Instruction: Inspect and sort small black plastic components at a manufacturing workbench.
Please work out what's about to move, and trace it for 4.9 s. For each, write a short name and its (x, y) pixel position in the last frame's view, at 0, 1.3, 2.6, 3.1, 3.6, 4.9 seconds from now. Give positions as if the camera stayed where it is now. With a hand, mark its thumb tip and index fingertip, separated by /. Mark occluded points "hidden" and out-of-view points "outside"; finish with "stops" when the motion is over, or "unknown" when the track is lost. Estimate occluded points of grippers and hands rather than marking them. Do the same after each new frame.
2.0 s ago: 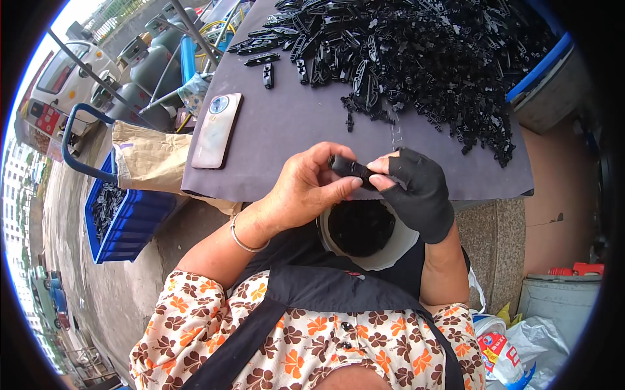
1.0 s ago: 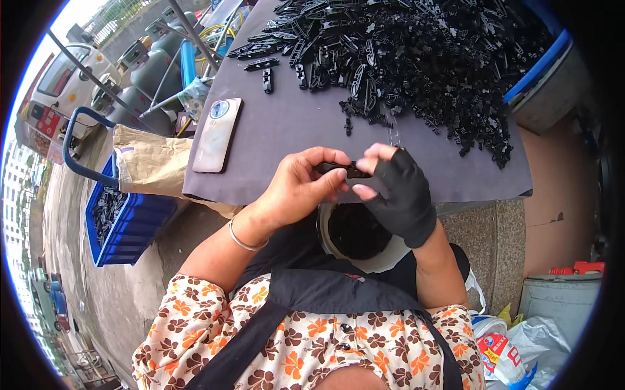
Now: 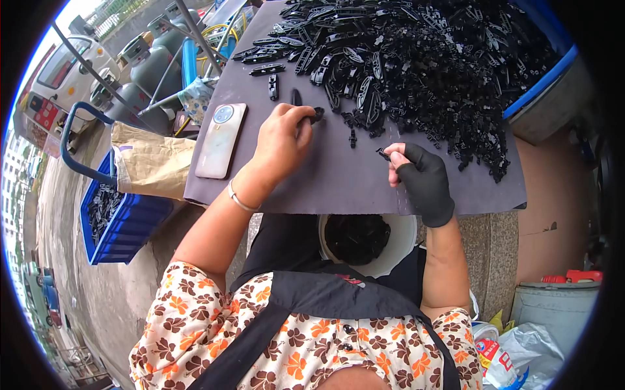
long black plastic piece: (312, 116) (369, 175) hidden hidden hidden hidden
small black plastic clip: (384, 154) (375, 176) hidden hidden hidden hidden
long black plastic piece: (296, 98) (296, 98) (335, 153) (350, 177) (364, 162) hidden
long black plastic piece: (333, 97) (333, 97) (333, 97) (333, 97) (333, 97) (341, 128)
left hand: (305, 118)/(309, 109) (358, 201)/(365, 178) (324, 139)/(332, 139) (338, 159)/(353, 159) (357, 185)/(367, 163) (332, 126)/(334, 124)
right hand: (389, 163)/(385, 153) (371, 181)/(365, 196) (375, 160)/(371, 154) (376, 173)/(376, 162) (370, 166)/(363, 180) (392, 155)/(393, 138)

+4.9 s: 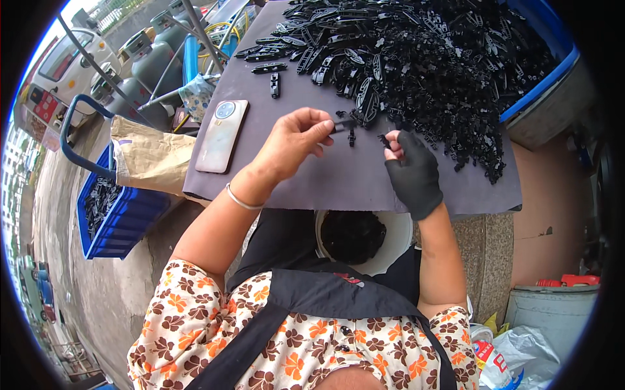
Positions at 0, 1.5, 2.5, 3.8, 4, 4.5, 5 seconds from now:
long black plastic piece: (339, 126) (365, 181) hidden hidden hidden hidden hidden
long black plastic piece: hidden hidden (356, 136) (370, 192) (383, 211) hidden hidden
long black plastic piece: hidden hidden hidden hidden hidden (360, 95) (361, 165)
small black plastic clip: hidden hidden (368, 175) (368, 175) (368, 175) (383, 168) (380, 167)
left hand: (330, 124)/(332, 122) (365, 191)/(369, 173) (348, 143)/(351, 128) (362, 197)/(362, 183) (366, 201)/(364, 178) (354, 93)/(350, 92) (364, 145)/(372, 153)
right hand: (389, 154)/(390, 137) (374, 187)/(374, 175) (399, 142)/(400, 131) (373, 203)/(378, 186) (389, 215)/(389, 200) (390, 176)/(387, 165) (383, 174)/(386, 164)

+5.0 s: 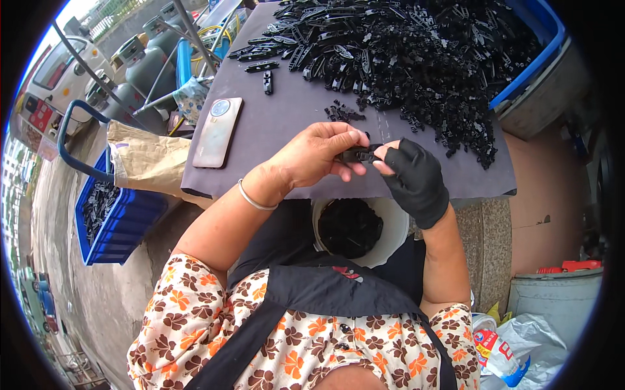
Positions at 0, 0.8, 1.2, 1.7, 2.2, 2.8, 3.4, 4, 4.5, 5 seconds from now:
long black plastic piece: (355, 154) (373, 143) (365, 163) (368, 176) hidden hidden hidden hidden hidden hidden
long black plastic piece: hidden hidden hidden hidden hidden (338, 113) (352, 148) (358, 147) (355, 149) (372, 209)
left hand: (358, 134)/(366, 143) (365, 172)/(373, 148) (359, 179)/(365, 157) (358, 185)/(366, 171) (346, 128)/(344, 91) (320, 112)/(327, 103) (355, 154)/(357, 142) (346, 154)/(351, 143) (352, 165)/(352, 146) (322, 115)/(309, 86)
right hand: (378, 162)/(380, 151) (377, 159)/(370, 173) (376, 167)/(377, 148) (375, 189)/(376, 174) (385, 176)/(383, 165) (380, 139)/(383, 132) (377, 156)/(378, 154) (380, 155)/(386, 157) (366, 161)/(369, 159) (384, 191)/(385, 179)

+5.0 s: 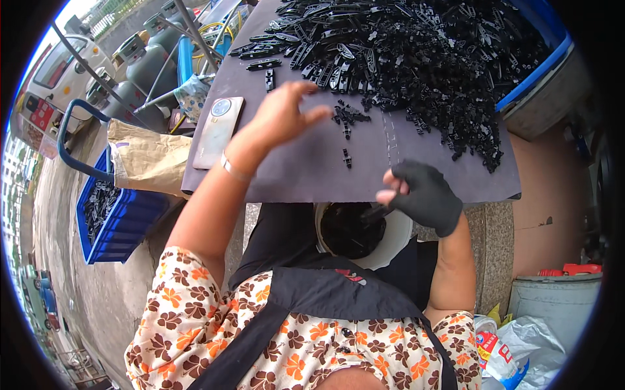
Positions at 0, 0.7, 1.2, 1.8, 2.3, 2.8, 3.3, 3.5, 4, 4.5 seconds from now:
long black plastic piece: hidden (335, 129) (353, 156) (355, 167) (363, 185) (364, 184) hidden hidden hidden hidden
small black plastic clip: (347, 158) (361, 149) (369, 160) hidden hidden hidden hidden hidden hidden hidden
long black plastic piece: hidden (333, 102) (333, 102) (333, 102) (333, 102) (333, 102) (326, 97) (330, 114) (350, 146) (361, 141)
small black plastic clip: hidden hidden hidden hidden hidden hidden (356, 116) (366, 130) (366, 147) (372, 145)
left hand: (326, 115)/(312, 86) (331, 136)/(333, 116) (359, 166)/(364, 150) (356, 164)/(363, 158) (357, 176)/(365, 173) (364, 195)/(367, 178) (329, 105)/(320, 100) (321, 107)/(324, 106) (355, 154)/(359, 137) (358, 169)/(363, 143)
right hand: (389, 194)/(390, 182) (369, 159)/(367, 146) (378, 166)/(381, 161) (377, 171)/(378, 168) (376, 186)/(381, 182) (374, 193)/(374, 180) (363, 121)/(358, 113) (375, 131)/(372, 121) (373, 149)/(368, 128) (370, 152)/(372, 156)

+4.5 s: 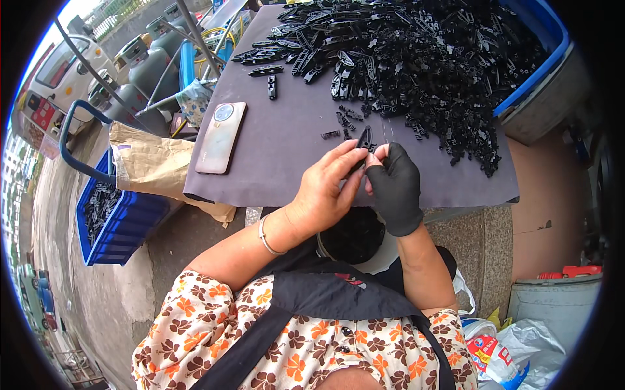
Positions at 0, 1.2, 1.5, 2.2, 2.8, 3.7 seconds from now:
long black plastic piece: (360, 146) (353, 178) (360, 184) hidden hidden hidden
long black plastic piece: (272, 87) (272, 87) (272, 87) (308, 103) (351, 158) (363, 173)
small black plastic clip: hidden (347, 137) (347, 137) (357, 144) (370, 157) hidden
left hand: (357, 173)/(362, 148) (352, 180)/(356, 172) (358, 193)/(360, 178) (309, 109)/(307, 94) (359, 168)/(360, 150) (357, 184)/(361, 167)
right hand: (369, 157)/(371, 161) (366, 186)/(368, 170) (374, 191)/(370, 175) (360, 152)/(360, 143) (374, 166)/(375, 155) (368, 175)/(368, 165)

